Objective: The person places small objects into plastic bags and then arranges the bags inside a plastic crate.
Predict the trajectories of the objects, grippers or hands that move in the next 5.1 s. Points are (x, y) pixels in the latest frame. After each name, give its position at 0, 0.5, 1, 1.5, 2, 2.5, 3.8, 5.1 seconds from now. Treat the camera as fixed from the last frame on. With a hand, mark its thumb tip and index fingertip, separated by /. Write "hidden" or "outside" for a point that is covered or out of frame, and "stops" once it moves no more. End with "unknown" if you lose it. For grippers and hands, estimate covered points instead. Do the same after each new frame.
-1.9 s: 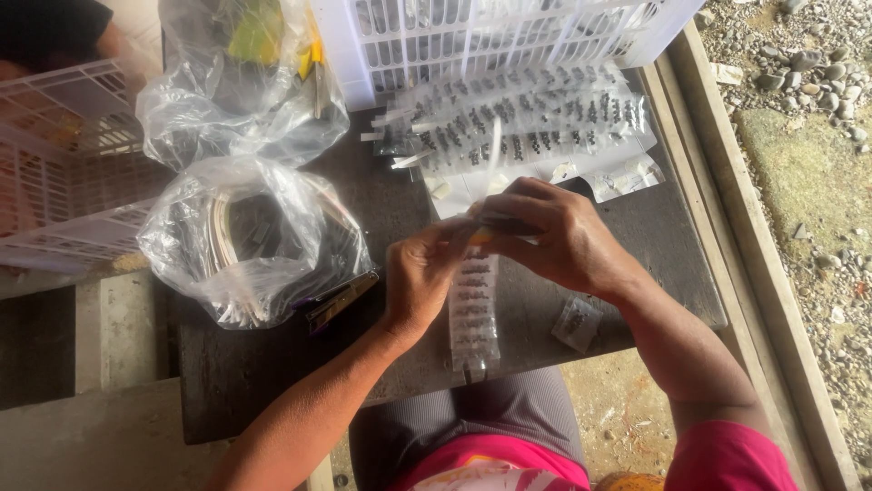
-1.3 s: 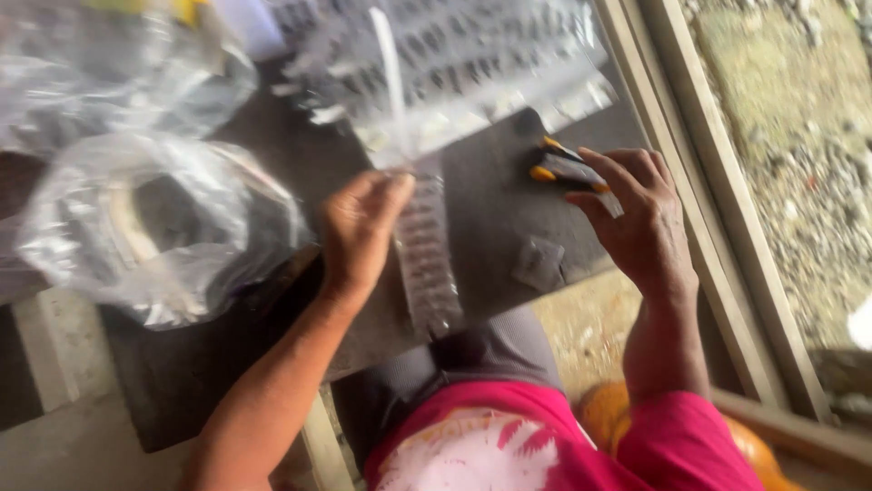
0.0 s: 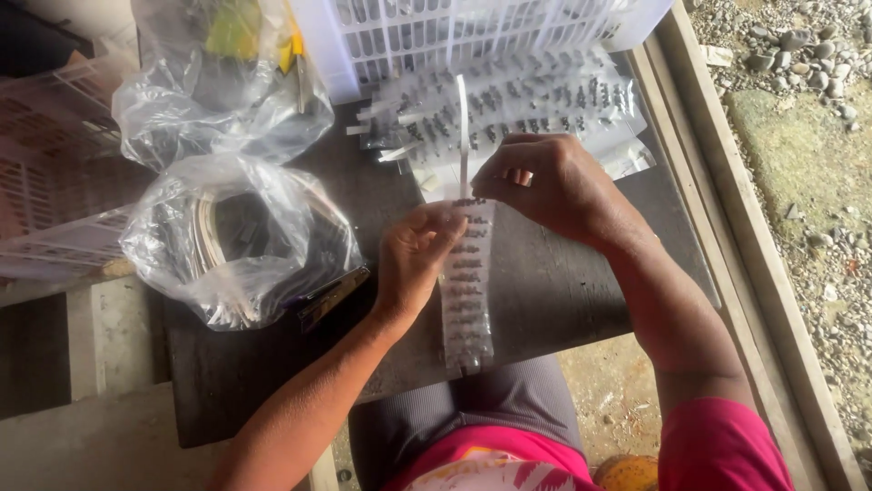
yellow and grey stapler: hidden (617, 222) (617, 222) (617, 222) (617, 222) (605, 216) (500, 219) (493, 217)
left hand: (474, 216)/(470, 222) (483, 220)/(479, 222) (442, 218)/(466, 208) (473, 222)/(470, 220) (470, 221)/(470, 220) (460, 225)/(467, 218) (475, 229)/(476, 219) (471, 223)/(472, 210)
right hand: (477, 184)/(482, 190) (485, 192)/(489, 197) (485, 201)/(487, 201) (482, 206)/(485, 210) (515, 170)/(511, 176) (580, 236)/(589, 188) (470, 245)/(470, 207) (466, 236)/(482, 225)

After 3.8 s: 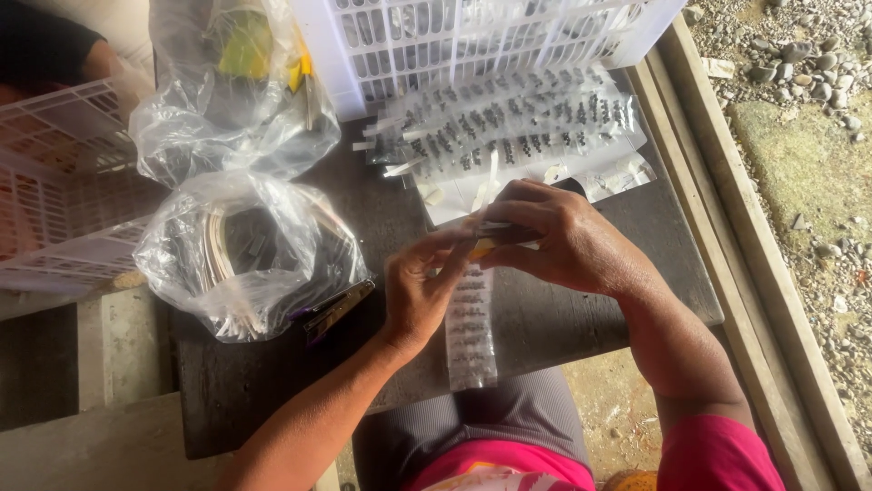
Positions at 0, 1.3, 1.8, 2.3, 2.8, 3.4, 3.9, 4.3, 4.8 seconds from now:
yellow and grey stapler: (501, 239) (496, 236) (492, 235) (489, 233) (603, 250) (617, 253) stops
strip of small clear packets with white tab: (471, 306) (470, 304) (469, 304) (466, 303) (453, 288) (418, 270) (407, 269) (412, 269) (420, 273)
left hand: (478, 245)/(478, 235) (474, 239)/(474, 227) (473, 241)/(474, 228) (474, 241)/(475, 234) (454, 227)/(450, 221) (389, 212)/(388, 204) (350, 212)/(373, 212) (375, 222)/(374, 203) (387, 220)/(384, 207)
right hand: (473, 262)/(472, 224) (469, 253)/(484, 241) (465, 249)/(484, 242) (465, 245)/(478, 230) (582, 270)/(595, 235) (471, 320)/(455, 268) (451, 346)/(443, 278) (456, 356)/(442, 284) (457, 355)/(444, 290)

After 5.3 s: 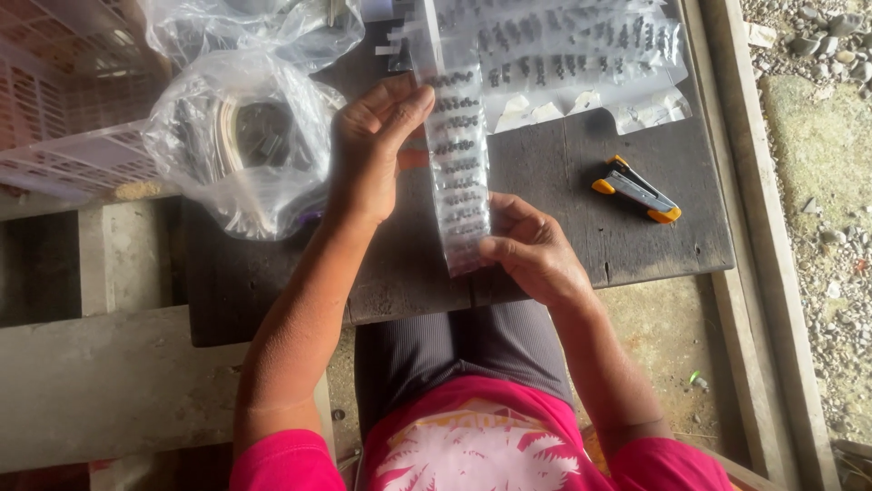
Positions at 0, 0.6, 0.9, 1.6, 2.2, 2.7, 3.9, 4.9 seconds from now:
strip of small clear packets with white tab: (459, 165) (482, 189) (490, 197) (491, 197) (490, 186) (476, 184) (469, 210) (469, 214)
left hand: (428, 100)/(430, 90) (469, 116)/(468, 109) (479, 129)/(477, 118) (497, 173)/(497, 112) (493, 144)/(488, 99) (489, 103)/(484, 96) (472, 143)/(469, 111) (473, 147)/(470, 117)
right hand: (484, 244)/(469, 202) (480, 227)/(485, 200) (487, 210)/(489, 208) (485, 205)/(490, 203) (480, 192)/(494, 207) (508, 226)/(499, 205) outside outside

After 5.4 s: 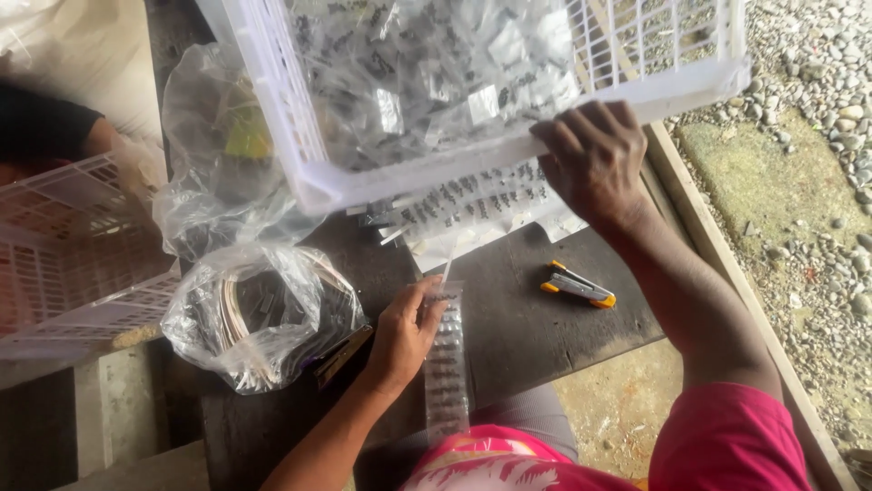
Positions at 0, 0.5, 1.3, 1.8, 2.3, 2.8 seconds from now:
white plastic crate of packets: (484, 61) (491, 54) (488, 116) (500, 92) (504, 94) (503, 105)
left hand: (447, 303)/(441, 276) (439, 281)/(426, 288) (383, 271)/(301, 236) (382, 271)/(311, 238) (383, 274)/(315, 240) (385, 275)/(318, 242)
right hand: (549, 134)/(544, 137) (552, 162)/(544, 172) (541, 171)/(539, 113) (418, 130)/(377, 5) (415, 156)/(369, 69) (421, 155)/(403, 115)

